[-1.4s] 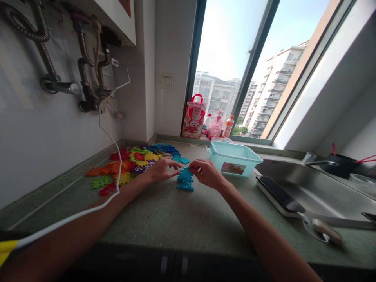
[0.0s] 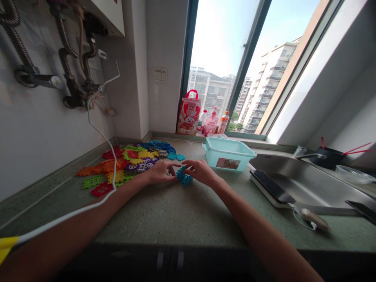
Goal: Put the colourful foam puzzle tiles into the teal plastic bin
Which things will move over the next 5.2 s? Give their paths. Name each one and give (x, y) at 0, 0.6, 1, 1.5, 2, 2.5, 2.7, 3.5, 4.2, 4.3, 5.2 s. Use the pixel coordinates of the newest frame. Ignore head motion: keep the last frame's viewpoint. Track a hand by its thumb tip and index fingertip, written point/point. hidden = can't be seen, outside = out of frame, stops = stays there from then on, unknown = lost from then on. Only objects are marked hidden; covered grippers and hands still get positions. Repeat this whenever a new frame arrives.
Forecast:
teal puzzle tile: (172, 157) (172, 157) (172, 157) (172, 157) (172, 157) (172, 157) (172, 157) (172, 157) (172, 167) (170, 164) (180, 154)
teal puzzle tile: (180, 157) (180, 157) (180, 157) (180, 157) (180, 157) (180, 157) (180, 157) (180, 157) (188, 167) (191, 163) (183, 157)
left hand: (177, 179)/(183, 167) (179, 182)/(183, 169) (179, 183)/(182, 171) (179, 183)/(180, 173) (179, 185)/(180, 173) (180, 182)/(181, 170) (181, 179)/(182, 169) (175, 172)/(176, 164) (171, 170)/(169, 167) (170, 170)/(170, 165) (178, 154)/(183, 158)
right hand: (184, 172)/(180, 166) (182, 178)/(179, 169) (181, 179)/(178, 168) (181, 181)/(179, 173) (182, 180)/(179, 173) (182, 181)/(179, 169) (182, 180)/(179, 167) (183, 176)/(181, 164) (191, 170)/(191, 167) (192, 168)/(192, 162) (184, 166)/(182, 155)

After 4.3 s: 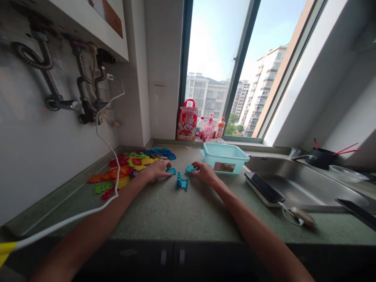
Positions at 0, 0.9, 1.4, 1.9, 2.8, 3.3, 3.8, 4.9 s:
teal puzzle tile: (171, 171) (179, 162) (184, 166) hidden hidden hidden hidden hidden
teal puzzle tile: (190, 169) (182, 164) (185, 167) hidden hidden hidden hidden hidden
left hand: (171, 176)/(171, 171) (177, 162)/(181, 165) (181, 166)/(182, 166) (178, 191)/(177, 183) (179, 191)/(180, 182) (162, 148)/(162, 147) unknown
right hand: (191, 174)/(191, 167) (183, 172)/(180, 162) (184, 173)/(182, 161) (182, 183)/(179, 175) (181, 185)/(178, 176) (189, 170)/(188, 164) (189, 171)/(188, 164) (183, 181)/(183, 169)

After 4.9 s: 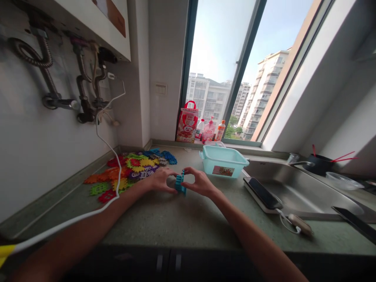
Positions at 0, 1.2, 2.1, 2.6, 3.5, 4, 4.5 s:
stack of teal puzzle tiles: (180, 184) (181, 184) (180, 182) (183, 176) (220, 149) stops
left hand: (176, 193)/(180, 177) (177, 190)/(173, 181) (162, 156)/(162, 148) (156, 151)/(153, 150) unknown
right hand: (182, 184)/(182, 171) (186, 190)/(185, 185) (185, 190)/(184, 181) (188, 185)/(188, 176) (219, 155)/(225, 153) (219, 155)/(225, 154) (218, 156)/(223, 155)

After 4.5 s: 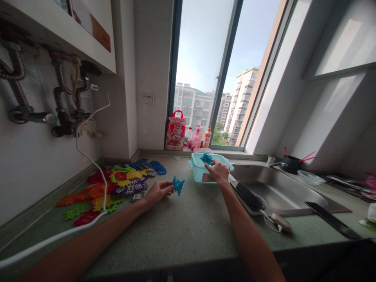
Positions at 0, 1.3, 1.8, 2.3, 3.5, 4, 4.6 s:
left hand: (175, 187)/(175, 186) (176, 188)/(176, 187) (175, 188)/(176, 186) (175, 188)/(175, 186) (174, 189)/(170, 174) stops
right hand: (206, 163)/(211, 163) (205, 164)/(209, 166) (205, 165)/(209, 167) (205, 163)/(208, 165) (176, 192)/(174, 179) (177, 192)/(174, 180) (174, 191)/(173, 179)

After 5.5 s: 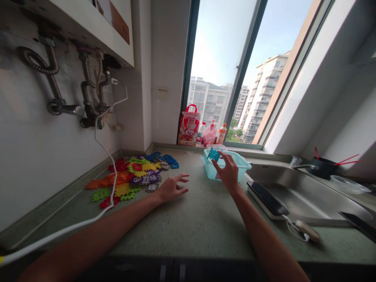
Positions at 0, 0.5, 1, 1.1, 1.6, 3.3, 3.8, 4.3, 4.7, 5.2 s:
left hand: (188, 191)/(190, 176) (189, 196)/(189, 184) (179, 181)/(172, 170) (178, 180)/(170, 169) (187, 162)/(175, 153) unknown
right hand: (214, 160)/(217, 152) (217, 160)/(218, 155) (190, 185)/(185, 181) (190, 185)/(186, 181) (191, 183)/(187, 179) (193, 176)/(191, 174) unknown

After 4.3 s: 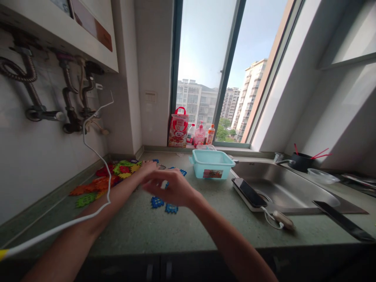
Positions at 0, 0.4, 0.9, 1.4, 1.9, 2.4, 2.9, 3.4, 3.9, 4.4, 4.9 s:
blue puzzle tile: hidden (174, 174) (175, 178) (179, 178) (190, 183) (180, 176) (181, 180) (181, 173) (176, 164) (174, 172) (202, 152)
blue puzzle tile: (182, 172) (182, 172) (182, 172) (182, 172) (182, 172) (182, 172) (182, 172) (182, 172) (182, 172) (170, 174) hidden
blue puzzle tile: hidden hidden (156, 164) (169, 169) (168, 177) (165, 180) (165, 180) (156, 195) hidden hidden hidden
left hand: (161, 167)/(156, 165) (162, 169)/(165, 167) (162, 173)/(158, 174) (167, 174)/(169, 175) (165, 186)/(171, 183) (164, 187)/(166, 177) (164, 182)/(162, 176) (154, 203)/(152, 196) (154, 207)/(154, 199) (150, 203)/(150, 193) (150, 204)/(153, 192)
right hand: (157, 183)/(153, 178) (179, 177)/(175, 170) (180, 180)/(178, 177) (185, 182)/(183, 181) (191, 187)/(190, 182) (181, 178)/(179, 173) (181, 183)/(180, 179) (180, 174)/(180, 171) (176, 166)/(176, 164) (175, 177)/(173, 172) (199, 158)/(197, 152)

